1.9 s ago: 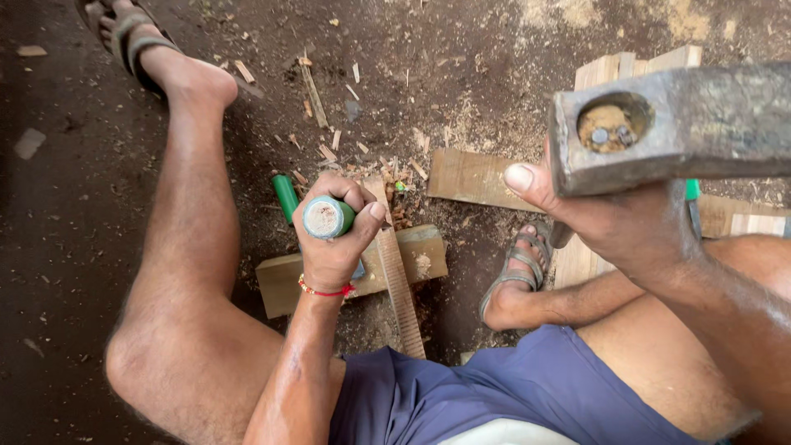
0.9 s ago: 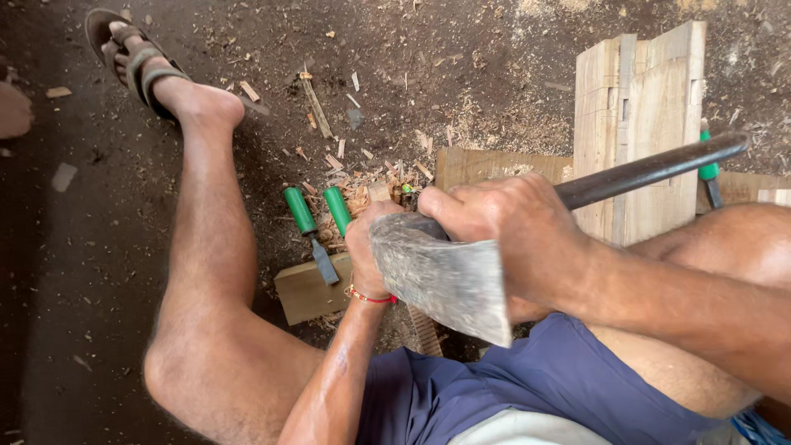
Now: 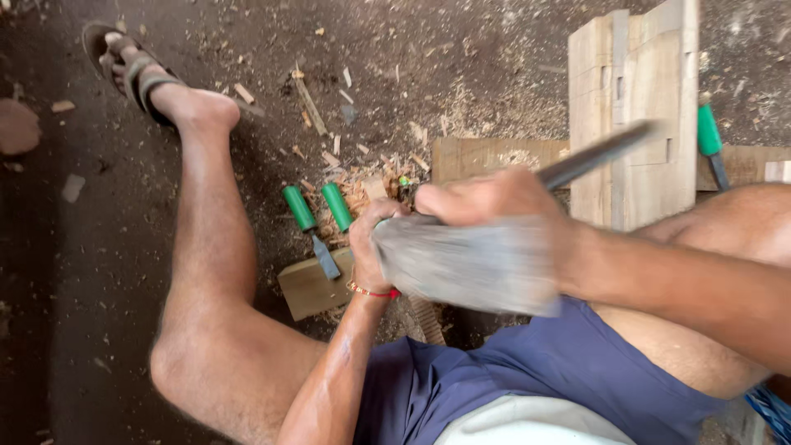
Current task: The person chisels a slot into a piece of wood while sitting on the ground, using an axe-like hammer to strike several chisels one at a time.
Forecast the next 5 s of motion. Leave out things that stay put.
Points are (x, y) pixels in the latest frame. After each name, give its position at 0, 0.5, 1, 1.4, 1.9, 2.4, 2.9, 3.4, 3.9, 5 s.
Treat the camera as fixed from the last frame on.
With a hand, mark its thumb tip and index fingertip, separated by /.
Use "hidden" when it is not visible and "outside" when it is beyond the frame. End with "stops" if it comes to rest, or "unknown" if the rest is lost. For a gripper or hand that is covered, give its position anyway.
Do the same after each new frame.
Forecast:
axe-like hammer with dark handle: (476, 247) (573, 189) (587, 155) (589, 142) (590, 136) (580, 139) (558, 175) (455, 270) (434, 238) (667, 122)
long narrow chisel with green handle: (382, 229) (348, 213) (342, 222) (338, 222) (350, 217) (334, 227) (367, 238) hidden hidden (336, 215)
left hand: (408, 225)/(399, 216) (389, 195)/(372, 200) (383, 202)/(366, 204) (386, 207)/(347, 196) (381, 229)/(369, 209) (370, 235)/(363, 223) (396, 241)/(388, 233) (403, 213)/(397, 207) (413, 231)/(407, 212) (376, 226)/(363, 215)
right hand: (426, 240)/(446, 218) (471, 203)/(491, 193) (481, 182)/(501, 181) (484, 175)/(505, 173) (484, 170)/(505, 169) (479, 172)/(497, 169) (456, 231)/(463, 195) (429, 266)/(448, 242) (441, 241)/(443, 232) (521, 183)/(553, 161)

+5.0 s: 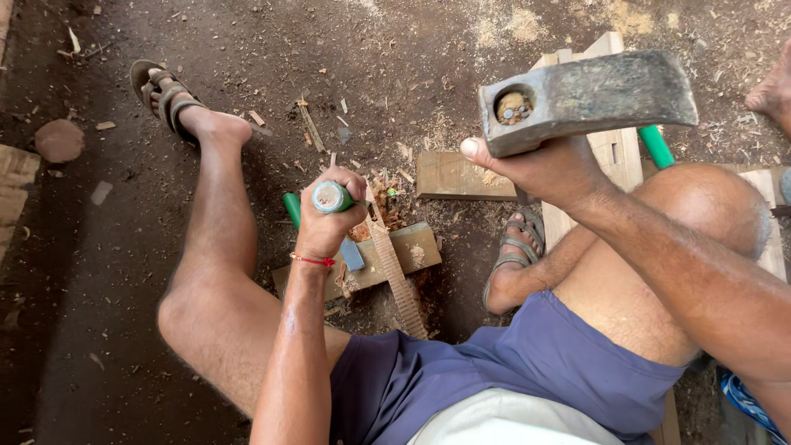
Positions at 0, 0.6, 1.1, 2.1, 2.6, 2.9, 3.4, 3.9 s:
axe-like hammer with dark handle: (562, 106) (529, 126) (464, 194) (439, 197) (512, 130) (529, 146) (524, 150) (533, 134)
long narrow chisel with green handle: (334, 198) (361, 193) (388, 188) (382, 207) (353, 132) (346, 148) (333, 129) (404, 181)
left hand: (366, 211)/(355, 197) (376, 211)/(380, 200) (424, 206)/(415, 189) (410, 218)/(399, 192) (366, 113)/(353, 115) (349, 92)/(334, 101) (336, 90)/(327, 99) (388, 208)/(367, 200)
right hand: (468, 156)/(494, 144) (458, 176)/(466, 151) (424, 202)/(434, 188) (408, 203)/(395, 191) (451, 153)/(466, 146) (461, 154)/(473, 144) (459, 172)/(469, 163) (459, 162)/(471, 158)

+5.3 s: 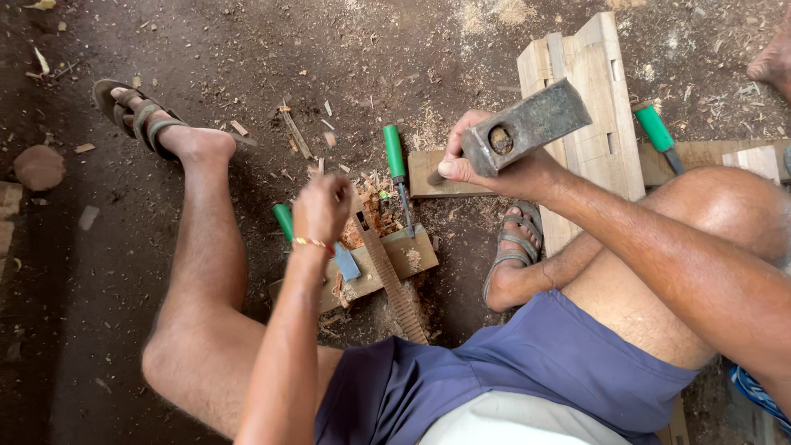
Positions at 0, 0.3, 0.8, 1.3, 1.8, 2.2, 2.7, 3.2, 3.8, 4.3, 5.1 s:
axe-like hammer with dark handle: (517, 133) (494, 111) (527, 160) (497, 191) (497, 191) (497, 191) (497, 191) (497, 191) (497, 191) (521, 190) (625, 25)
narrow wooden strip with a slot: (384, 267) (384, 267) (384, 267) (384, 267) (384, 267) (384, 267) (366, 287) (384, 276) (373, 276) (385, 282) (385, 282)
left hand: (343, 189)/(346, 192) (355, 225)/(354, 224) (205, 208)/(206, 216) (237, 405)/(224, 397) (334, 389)/(324, 380) (335, 355)/(326, 350) (340, 362)/(331, 361) (346, 359)/(336, 357) (335, 359)/(324, 356) (199, 356)/(179, 343) (340, 222)/(336, 199)
right hand: (442, 174)/(458, 162) (463, 155)/(466, 134) (492, 184)/(478, 170) (429, 148)/(411, 125) (408, 266)/(405, 278) (399, 287)/(402, 289) (386, 298)/(373, 313) (385, 319)/(407, 296) (369, 318)/(398, 289) (459, 203)/(486, 186) (541, 34)/(563, 62)

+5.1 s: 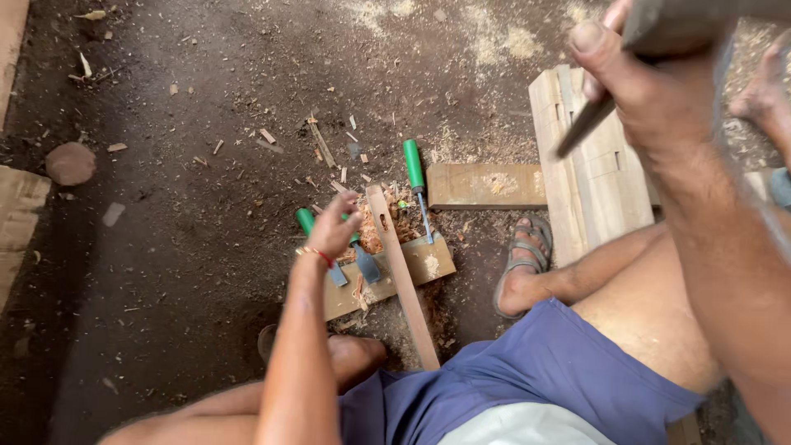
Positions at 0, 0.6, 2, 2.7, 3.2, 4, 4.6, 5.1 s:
axe-like hammer with dark handle: (661, 31) (556, 117) (569, 95) (553, 106) (553, 104) (548, 103) (540, 110) (520, 129)
long narrow chisel with green handle: (418, 188) (418, 188) (425, 122) (368, 188) (379, 194) (382, 196) (388, 195) (383, 204)
left hand: (363, 216)/(358, 195) (383, 223)/(367, 207) (445, 150)/(428, 115) (393, 193)/(385, 179) (391, 209)/(390, 180) (392, 209)/(392, 186) (395, 208)/(397, 186) (391, 216)/(395, 196)
right hand: (581, 41)/(595, 66) (501, 126)/(505, 135) (504, 112)/(510, 116) (499, 121)/(507, 118) (503, 117)/(509, 117) (498, 118)/(505, 115) (492, 127)/(498, 123) (461, 151)/(473, 152)

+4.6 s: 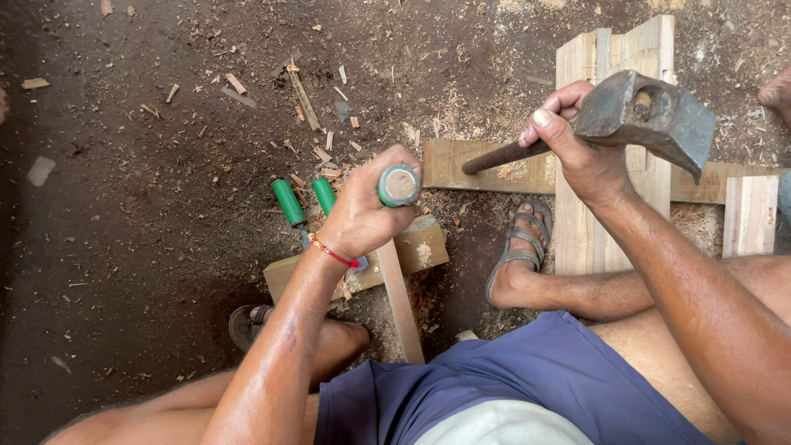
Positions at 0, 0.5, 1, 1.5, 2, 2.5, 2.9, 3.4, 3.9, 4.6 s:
axe-like hammer with dark handle: (630, 115) (601, 140) (517, 199) (495, 252) (595, 160) (625, 126) (632, 121) (628, 122) (617, 134) (561, 196)
long narrow chisel with green handle: (397, 188) (390, 200) (393, 220) (385, 195) (375, 165) (384, 178) (388, 183) (391, 183) (374, 179) (399, 194)
left hand: (407, 211)/(413, 185) (401, 219)/(410, 197) (412, 232)/(427, 194) (406, 222)/(399, 200) (413, 173)/(399, 162) (408, 194)/(403, 172) (407, 201)/(405, 177) (409, 202)/(404, 179) (399, 199)/(396, 181) (415, 213)/(416, 192)
right hand: (542, 116)/(549, 112) (497, 143)/(511, 146) (482, 220)/(469, 181) (447, 242)/(476, 223) (506, 144)/(525, 143) (536, 119)/(556, 123) (540, 111)/(561, 121) (536, 113)/(559, 118) (525, 127)/(547, 128) (462, 185)/(485, 179)

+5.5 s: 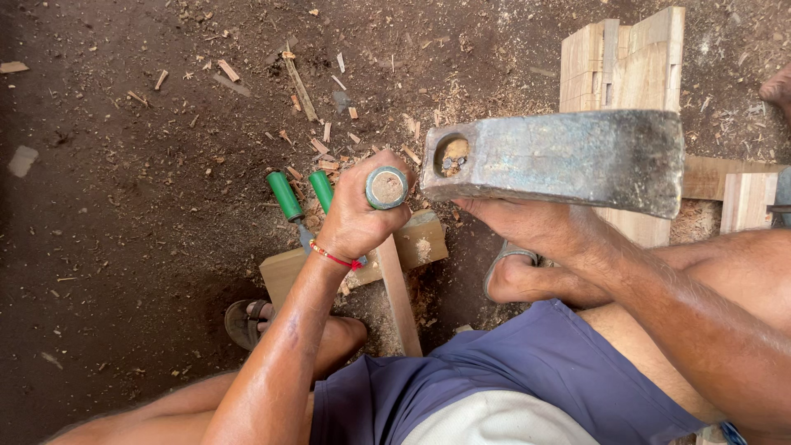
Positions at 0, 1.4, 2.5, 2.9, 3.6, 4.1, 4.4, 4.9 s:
axe-like hammer with dark handle: (544, 161) (524, 167) (477, 180) (470, 188) (458, 204) (492, 200) (448, 203) (540, 206)
long narrow chisel with green handle: (386, 189) (389, 192) (381, 206) (381, 211) hidden hidden hidden (400, 216)
left hand: (403, 211)/(404, 190) (411, 214)/(402, 190) (411, 221)/(417, 182) (414, 226)/(419, 186) (426, 226)/(424, 190) (417, 224)/(416, 187) (415, 229)/(412, 186) (412, 229)/(415, 207)
right hand: (449, 208)/(470, 190) (457, 206)/(468, 187) (457, 216)/(460, 196) (453, 218)/(456, 199) (426, 219)/(430, 183) (466, 246)/(443, 212) (416, 222)/(429, 199) (460, 196)/(470, 176)

